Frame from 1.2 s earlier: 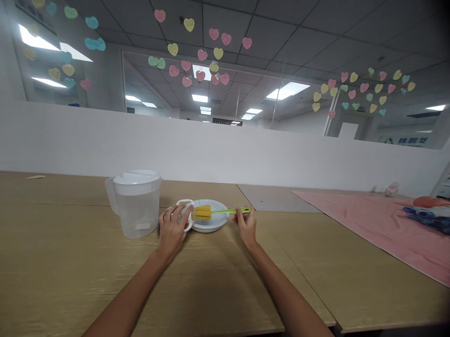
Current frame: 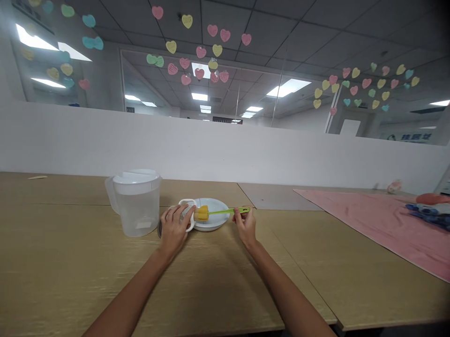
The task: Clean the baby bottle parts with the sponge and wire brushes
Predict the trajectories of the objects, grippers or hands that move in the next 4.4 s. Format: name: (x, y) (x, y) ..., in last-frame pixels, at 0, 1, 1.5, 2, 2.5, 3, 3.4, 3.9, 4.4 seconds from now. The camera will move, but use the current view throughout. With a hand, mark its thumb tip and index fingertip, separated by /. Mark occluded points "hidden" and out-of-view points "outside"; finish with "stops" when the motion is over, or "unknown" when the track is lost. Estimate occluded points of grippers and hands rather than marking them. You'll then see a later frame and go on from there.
yellow sponge brush with green handle: (214, 213) (207, 217) (206, 221) (204, 224) (209, 216) (241, 205) (242, 213) (240, 212) (235, 212)
clear baby bottle with white handles: (182, 215) (187, 218) (185, 217) (184, 214) (182, 213) (174, 210) (175, 212) (177, 210) (208, 236)
left hand: (185, 220)/(194, 208) (189, 223)/(200, 212) (187, 222)/(198, 210) (184, 221)/(196, 209) (182, 217)/(194, 207) (169, 218)/(181, 200) (180, 217)/(192, 208) (183, 213)/(174, 198) (212, 246)/(208, 221)
right hand: (235, 210)/(239, 212) (224, 219)/(226, 220) (219, 227)/(223, 225) (216, 232)/(220, 232) (227, 216)/(229, 224) (261, 212)/(260, 215) (249, 217)/(248, 220) (247, 217)/(246, 220) (237, 216)/(236, 219)

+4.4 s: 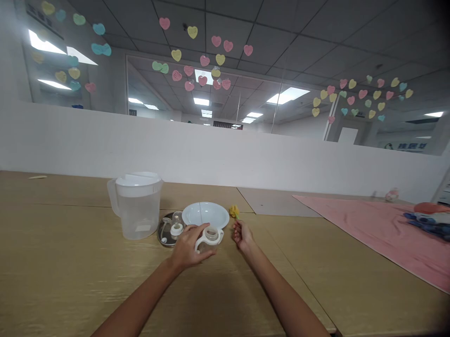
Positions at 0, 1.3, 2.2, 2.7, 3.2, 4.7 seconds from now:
yellow sponge brush with green handle: (235, 216) (233, 231) stops
thin wire straw brush: (201, 214) (201, 214) (201, 214) (201, 214) hidden (209, 174)
clear silicone nipple with straw: (167, 222) hidden hidden (166, 205) (196, 209) (196, 208)
left hand: (212, 250)/(209, 225) (171, 220)/(171, 222) unknown
right hand: (237, 221)/(236, 223) (227, 218)/(223, 217) (220, 222)/(213, 234) (218, 219)/(211, 227) unknown

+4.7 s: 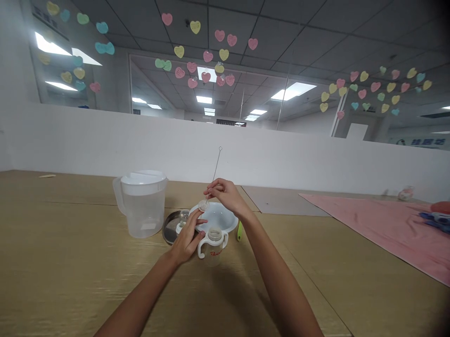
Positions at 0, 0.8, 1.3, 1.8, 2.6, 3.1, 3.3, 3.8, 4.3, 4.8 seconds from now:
thin wire straw brush: (214, 172) (211, 179) (217, 187) (214, 192) (214, 191) (214, 196) (219, 192) (215, 197) (208, 207) (208, 210)
clear silicone nipple with straw: (202, 207) (201, 208) (203, 209) (207, 211) (208, 211) (204, 213) (204, 214) (206, 214) (205, 219) (206, 219)
left hand: (203, 230)/(204, 211) (203, 232)/(203, 211) (204, 232)/(207, 212) (205, 231)/(208, 214) (205, 231)/(209, 214) (205, 231)/(208, 214) (206, 232)/(208, 214) (206, 232)/(209, 216) (206, 232)/(210, 220) (207, 237)/(211, 223)
right hand: (209, 190)/(210, 190) (206, 196)/(206, 197) (209, 199)/(207, 202) (212, 203)/(210, 206) (211, 202)/(208, 205) (209, 208)/(206, 209) (212, 206)/(210, 207) (211, 208)/(209, 209) (203, 187)/(211, 206) (203, 186)/(211, 208)

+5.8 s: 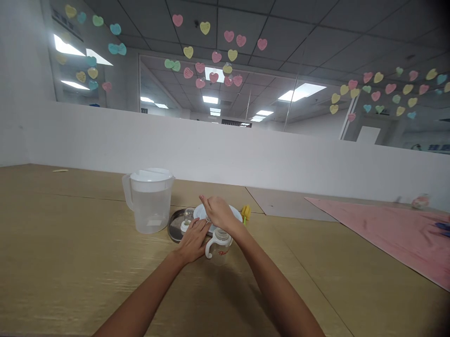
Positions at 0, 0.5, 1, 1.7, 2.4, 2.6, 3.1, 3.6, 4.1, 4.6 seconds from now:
right hand: (201, 198)/(206, 213) (200, 200)/(204, 213) (202, 201)/(207, 215) (199, 197)/(206, 215) (198, 204)/(202, 212) (196, 206)/(200, 213) (199, 210)/(200, 213) (199, 214)/(206, 221) (201, 211)/(210, 221) (208, 205)/(210, 214)

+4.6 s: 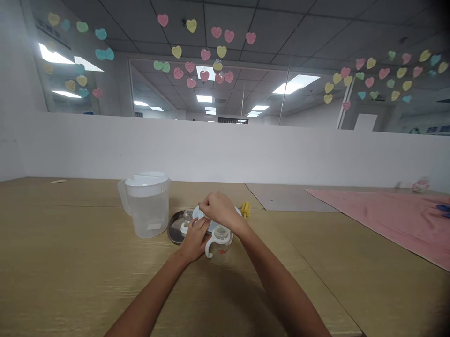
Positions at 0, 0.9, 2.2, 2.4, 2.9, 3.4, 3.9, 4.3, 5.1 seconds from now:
thin wire straw brush: (205, 214) hidden (214, 208) (206, 210) (209, 212) (213, 212) (213, 214) (213, 212) (227, 198)
right hand: (204, 205)/(207, 214) (197, 198)/(207, 215) (211, 193)/(218, 205) (214, 188)/(221, 203) (199, 194)/(206, 215) (205, 194)/(214, 209) (206, 193)/(214, 210) (206, 191)/(215, 209) (229, 179)/(232, 192)

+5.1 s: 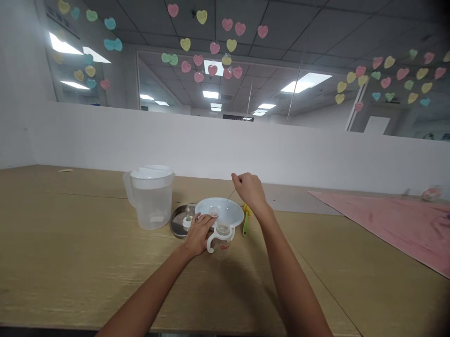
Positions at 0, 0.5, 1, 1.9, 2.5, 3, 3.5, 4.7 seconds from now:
thin wire straw brush: (231, 195) (222, 206) (216, 209) (221, 212) hidden hidden hidden (212, 193)
clear silicone nipple with straw: (213, 213) (213, 213) (210, 213) (212, 216) (210, 220) (208, 204) (209, 208) (211, 213)
left hand: (216, 235)/(220, 217) (217, 236)/(219, 218) (217, 236)/(219, 219) (216, 236)/(219, 222) (213, 229)/(212, 220) stops
right hand: (234, 176)/(236, 189) (231, 201)/(233, 204) (217, 221)/(214, 217) (226, 214)/(222, 213) (218, 226)/(214, 225) (211, 209)/(210, 211) (213, 214)/(210, 210) (218, 188)/(216, 190)

